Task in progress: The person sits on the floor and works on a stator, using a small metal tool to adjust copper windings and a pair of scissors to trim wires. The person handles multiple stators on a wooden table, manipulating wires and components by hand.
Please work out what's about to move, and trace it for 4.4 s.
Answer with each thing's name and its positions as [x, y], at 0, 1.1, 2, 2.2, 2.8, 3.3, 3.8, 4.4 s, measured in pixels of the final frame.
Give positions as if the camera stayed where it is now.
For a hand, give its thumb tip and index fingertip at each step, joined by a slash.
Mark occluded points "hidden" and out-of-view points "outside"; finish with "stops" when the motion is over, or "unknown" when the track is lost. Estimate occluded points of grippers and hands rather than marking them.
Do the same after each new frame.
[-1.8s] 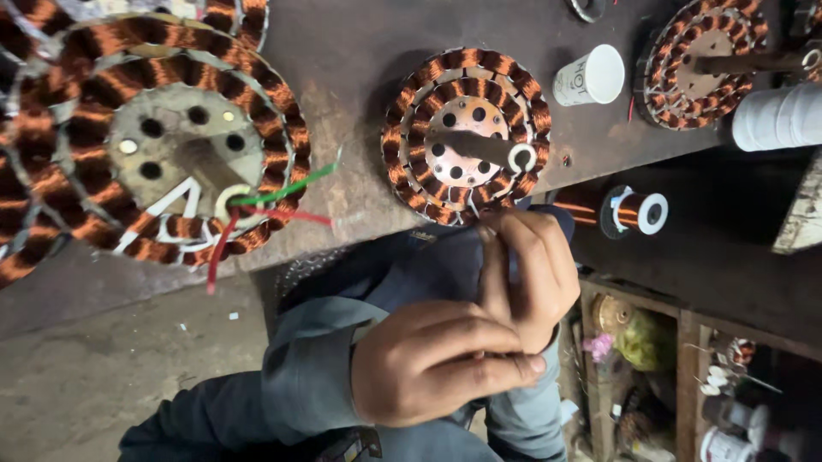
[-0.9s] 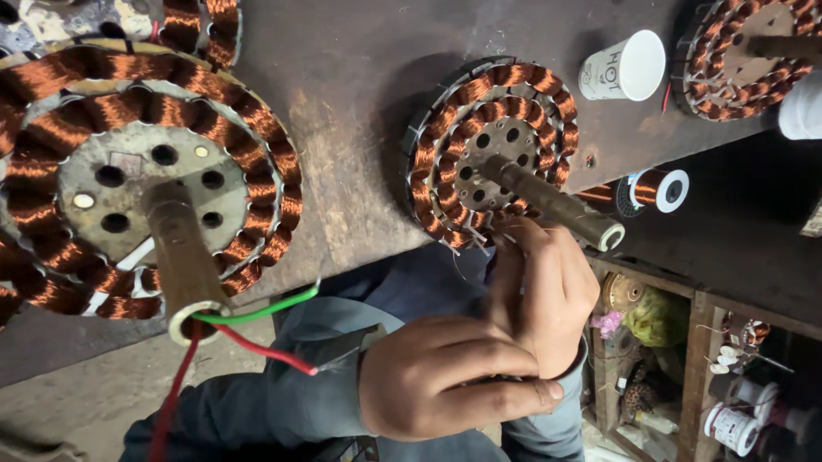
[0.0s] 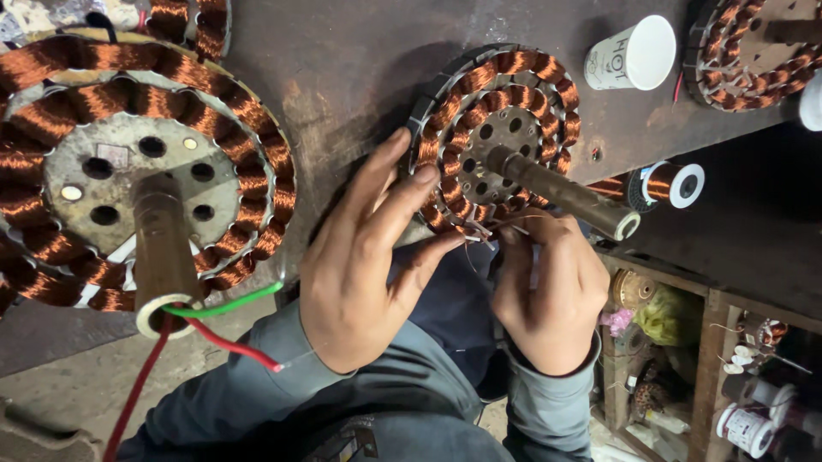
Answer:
copper-wound stator with shaft: [496, 144] [498, 145] [507, 149] [512, 148] [534, 188] [533, 198] [528, 216] [520, 204]
black-handled screwdriver: hidden hidden hidden hidden [551, 248] [552, 265] [553, 282] [595, 326]
left hand: [460, 241]/[418, 168] [467, 239]/[432, 182] [472, 243]/[443, 188] [476, 247]/[447, 189] [485, 262]/[435, 165] [508, 248]/[472, 179] [500, 261]/[479, 218] [493, 253]/[458, 198]
right hand: [518, 225]/[523, 223] [521, 225]/[524, 221] [518, 236]/[525, 227] [524, 244]/[524, 234] [564, 246]/[596, 233] [558, 276]/[567, 263] [573, 328]/[577, 309] [618, 384]/[604, 394]

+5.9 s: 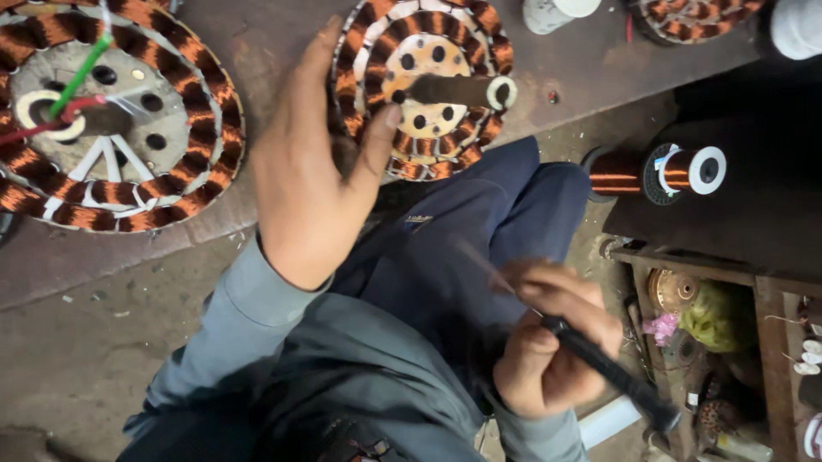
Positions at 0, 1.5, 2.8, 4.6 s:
copper-wound stator with shaft: [423, 85] [405, 52] [420, 51] hidden
black-handled screwdriver: [572, 339] [506, 169] [509, 87] hidden
left hand: [390, 111]/[320, 42] [385, 97]/[312, 17] [399, 106]/[327, 21] unknown
right hand: [534, 331]/[543, 295] [473, 152]/[473, 153] [515, 126]/[531, 110] [469, 187]/[488, 176]

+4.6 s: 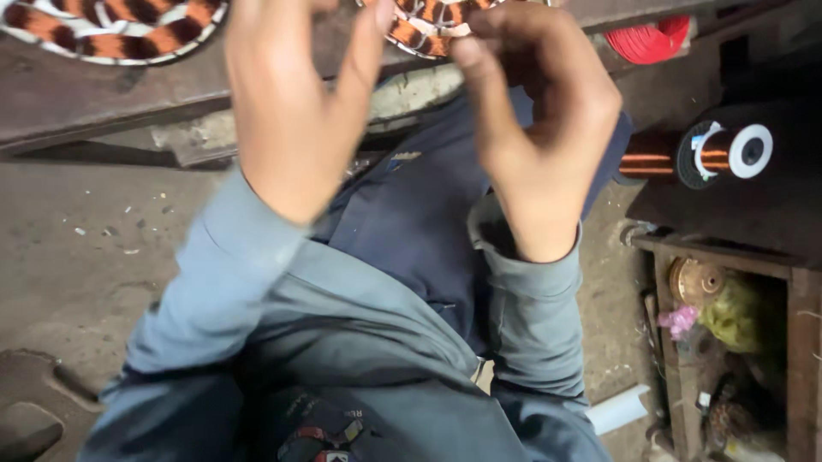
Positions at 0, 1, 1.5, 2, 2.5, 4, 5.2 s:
right hand: [463, 47]/[484, 34] [505, 96]/[498, 88] [516, 62]/[527, 65] [460, 104]/[459, 97] [502, 81]/[499, 82] [497, 83]/[492, 81] [465, 95]/[453, 94]

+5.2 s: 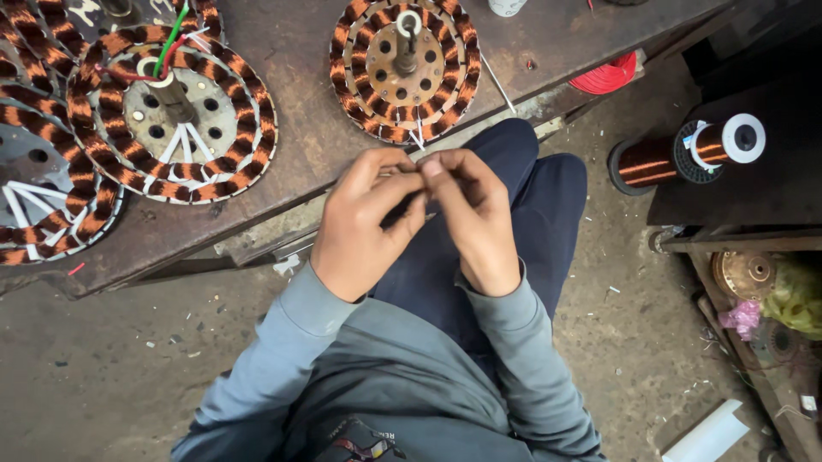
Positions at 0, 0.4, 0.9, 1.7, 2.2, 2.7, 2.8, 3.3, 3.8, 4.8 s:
left hand: [420, 195]/[416, 176] [416, 166]/[420, 156] [408, 120]/[406, 99] [430, 202]/[429, 186] [414, 130]/[416, 110] [416, 125]/[427, 116] [423, 135]/[424, 119] [414, 128]/[418, 121] [421, 144]/[423, 133] [414, 133]/[414, 114]
right hand: [437, 169]/[429, 172] [431, 162]/[418, 166] [432, 94]/[424, 96] [432, 119]/[413, 129] [453, 143]/[449, 159] [429, 144]/[435, 151] [453, 123]/[460, 137] [488, 142]/[490, 153] [448, 138]/[457, 127] unknown

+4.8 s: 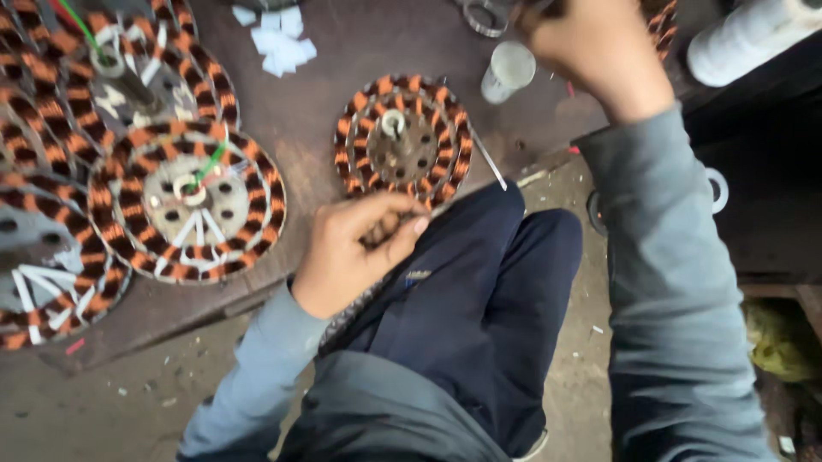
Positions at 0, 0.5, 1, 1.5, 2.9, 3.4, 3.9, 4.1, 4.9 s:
large metal scissors: hidden outside outside [663, 105] [485, 300] [494, 356] [475, 359] stops
short white insulating sleeve: hidden hidden hidden [490, 150] [490, 150] [490, 150] [490, 150] [490, 150] [473, 126]
left hand: [419, 227]/[419, 210] [412, 217]/[407, 204] [393, 210]/[393, 197] [409, 208]/[406, 199] [417, 213]/[415, 205] [416, 211]/[412, 205] [409, 201]/[416, 193] stops

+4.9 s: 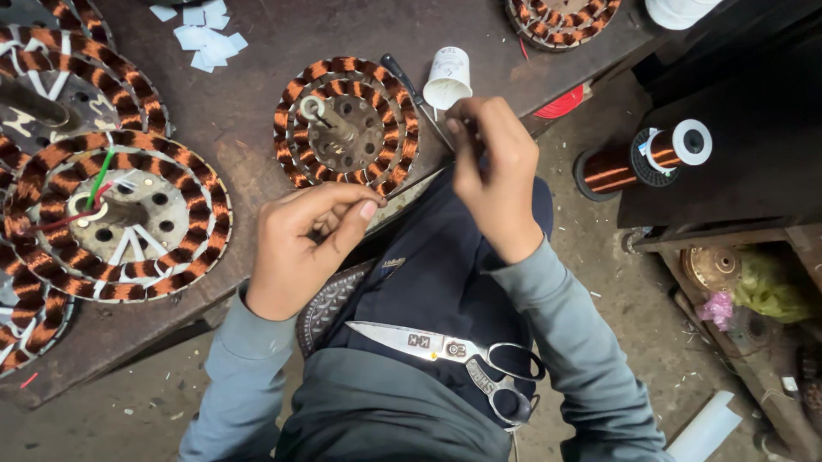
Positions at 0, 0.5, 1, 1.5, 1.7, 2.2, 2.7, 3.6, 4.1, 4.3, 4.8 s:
left hand: [368, 206]/[371, 199] [370, 208]/[368, 197] [369, 208]/[368, 196] [372, 214]/[369, 200] [372, 214]/[369, 199] [364, 209]/[359, 196] [369, 207]/[354, 190] [321, 201]/[300, 211] [350, 219]/[337, 206] [381, 267]/[377, 256] [411, 304]/[400, 288]
right hand: [456, 127]/[459, 116] [451, 101]/[469, 73] [479, 63]/[490, 54] [476, 62]/[486, 37] [483, 99]/[492, 77] [427, 162]/[434, 151] [474, 134]/[491, 137] [500, 74]/[518, 98] [417, 136]/[434, 132] [419, 182]/[426, 203] [378, 240]/[374, 239]

